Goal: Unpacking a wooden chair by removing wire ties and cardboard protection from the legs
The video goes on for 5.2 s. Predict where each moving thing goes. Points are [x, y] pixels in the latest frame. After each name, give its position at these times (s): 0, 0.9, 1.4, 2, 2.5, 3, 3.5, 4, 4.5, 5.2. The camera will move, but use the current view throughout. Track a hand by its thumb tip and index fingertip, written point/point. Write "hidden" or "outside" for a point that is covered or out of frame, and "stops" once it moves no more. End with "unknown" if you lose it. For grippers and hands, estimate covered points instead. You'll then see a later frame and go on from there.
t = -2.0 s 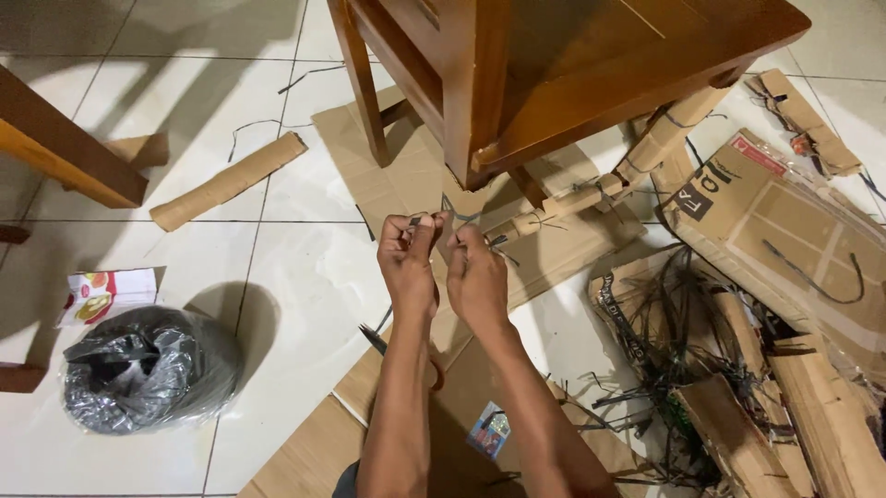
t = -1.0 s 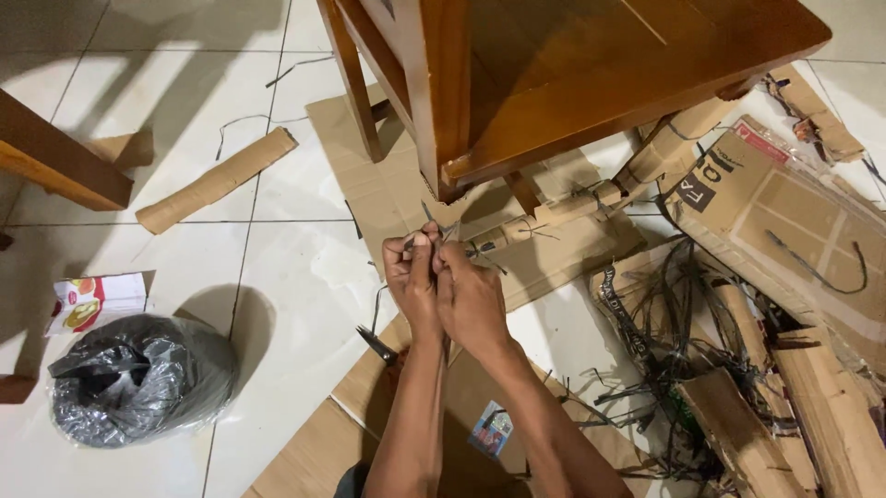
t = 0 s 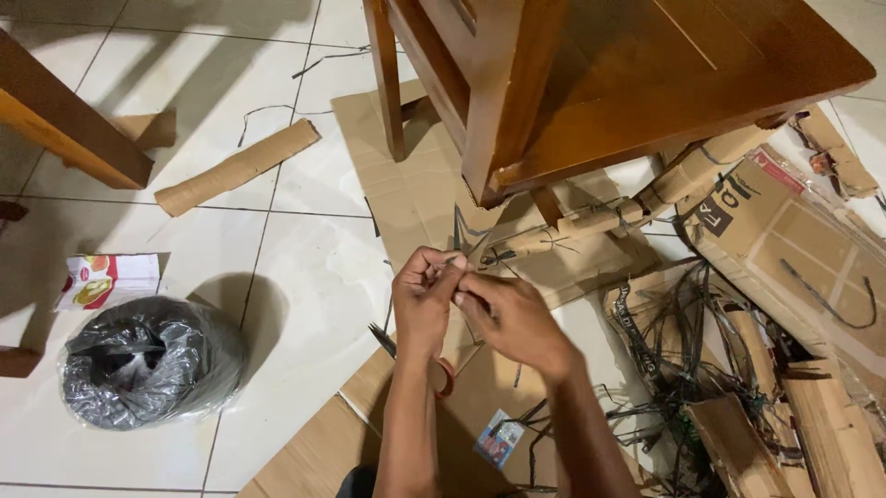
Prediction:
grey plastic tie strip: [461, 246] [470, 236] [460, 235] stops
left hand: [461, 256]/[459, 262] [458, 280]/[462, 274] [446, 252]/[450, 255] [438, 227]/[455, 234] [461, 239]/[445, 236] [457, 249]/[454, 236] [443, 227]/[448, 246] [425, 206]/[429, 215] [411, 208]/[440, 199] [421, 180]/[444, 191]
right hand: [472, 297]/[466, 302] [478, 246]/[472, 251] [474, 264]/[462, 256] [475, 248]/[468, 253] [471, 248]/[465, 241] [470, 252]/[461, 250] [476, 256]/[471, 250] [486, 254]/[474, 248] [474, 255]/[469, 251] [476, 257]/[461, 259]

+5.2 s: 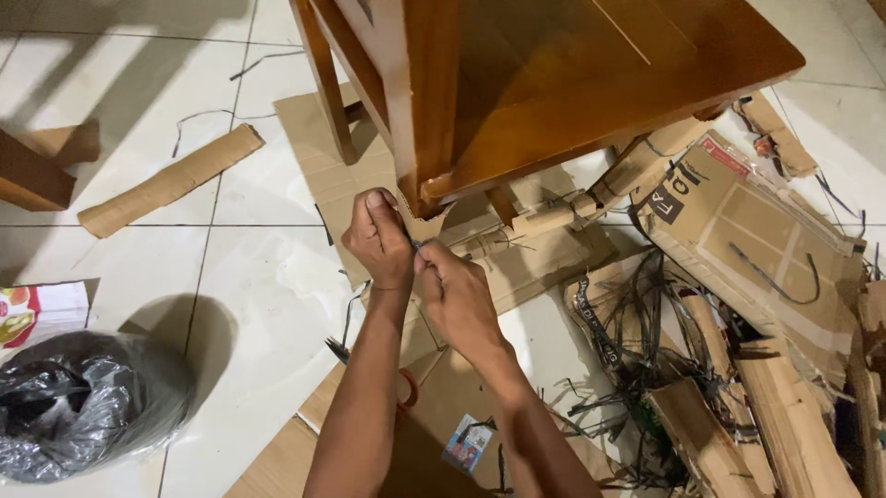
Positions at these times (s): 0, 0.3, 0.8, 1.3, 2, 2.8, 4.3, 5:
left hand: [371, 195]/[398, 205] [367, 200]/[392, 188] [381, 248]/[389, 235] [387, 243]/[400, 254] [378, 222]/[385, 228] [396, 259]/[404, 268] [408, 256]/[415, 247] [407, 253]/[416, 251]
right hand: [433, 274]/[417, 277] [441, 266]/[422, 274] [442, 268]/[425, 278] [438, 268]/[422, 277] [440, 278]/[422, 284] [430, 270]/[424, 254] [424, 261]/[414, 262] [424, 262]/[429, 258]

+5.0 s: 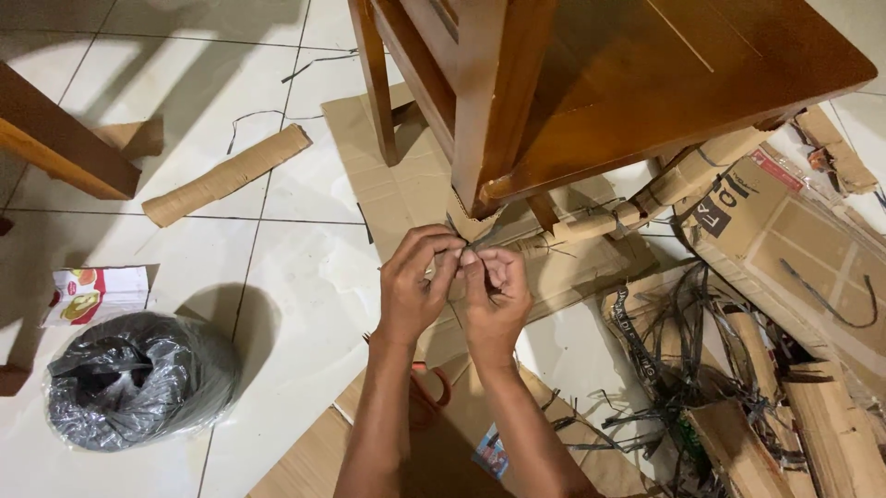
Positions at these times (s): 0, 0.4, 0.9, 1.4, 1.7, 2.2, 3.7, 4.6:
grey plastic tie strip: [467, 243] [461, 241] [457, 242] [460, 242] [457, 244] [463, 247] [502, 217] [502, 217]
left hand: [455, 246]/[463, 244] [451, 245]/[459, 243] [450, 249]/[450, 243] [452, 249]/[453, 244] [446, 243]/[450, 242] [446, 240]/[449, 239] [486, 248]/[463, 225] [505, 288]/[473, 270]
right hand: [471, 255]/[475, 252] [472, 258]/[469, 245] [462, 261]/[457, 251] [465, 261]/[457, 251] [471, 259]/[466, 249] [479, 268]/[477, 259] [485, 301]/[482, 273] [550, 336]/[545, 331]

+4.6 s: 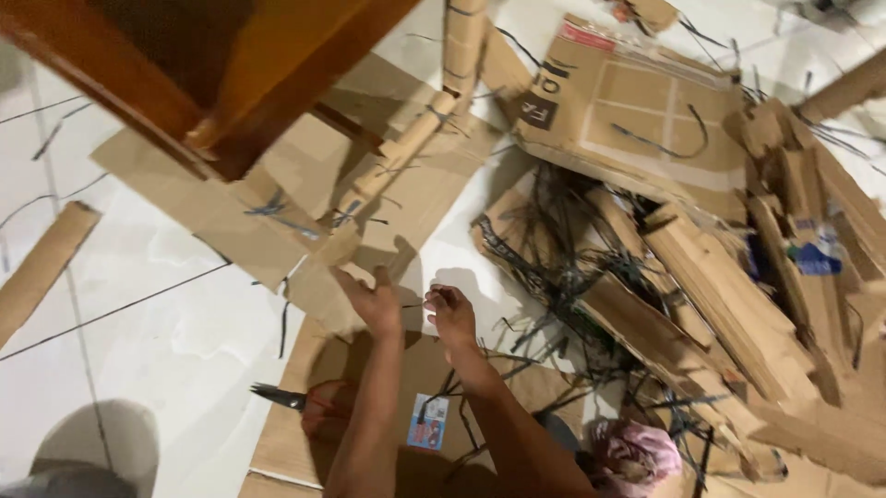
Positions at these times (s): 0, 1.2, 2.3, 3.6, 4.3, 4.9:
thin black tie strip: [418, 304] [483, 235] [420, 196] hidden hidden [328, 262]
left hand: [372, 266]/[332, 262] [472, 260]/[464, 246] [334, 239]/[276, 225] [303, 235]/[288, 190] [275, 208]/[284, 202] [290, 254]/[295, 262]
right hand: [434, 292]/[431, 289] [486, 243]/[485, 235] [427, 203]/[439, 199] [331, 223]/[327, 218] [328, 229]/[318, 228] [334, 263]/[333, 271]

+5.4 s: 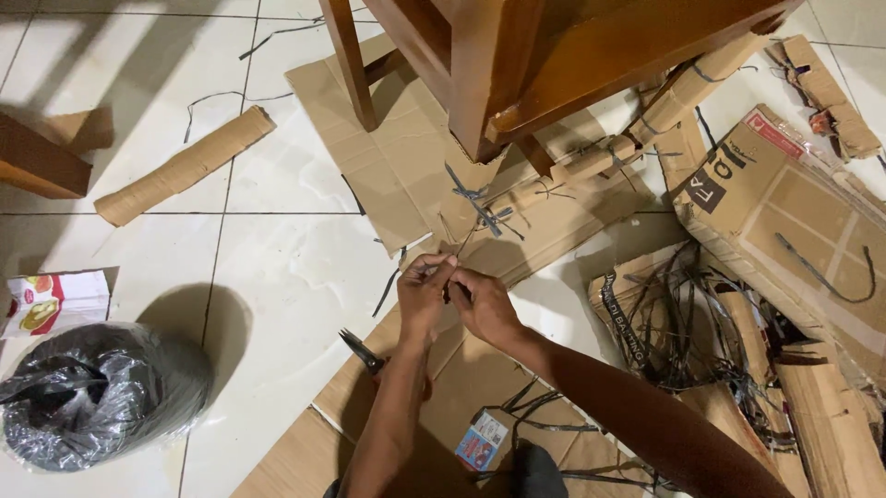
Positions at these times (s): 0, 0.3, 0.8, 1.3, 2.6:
left hand: [453, 258]/[448, 259] [456, 259]/[452, 257] [452, 273]/[450, 263] [444, 269]/[448, 268] [432, 245]/[440, 248]
right hand: [452, 287]/[447, 287] [467, 263]/[466, 259] [453, 250]/[452, 249] [462, 259]/[449, 248] [455, 255]/[453, 255]

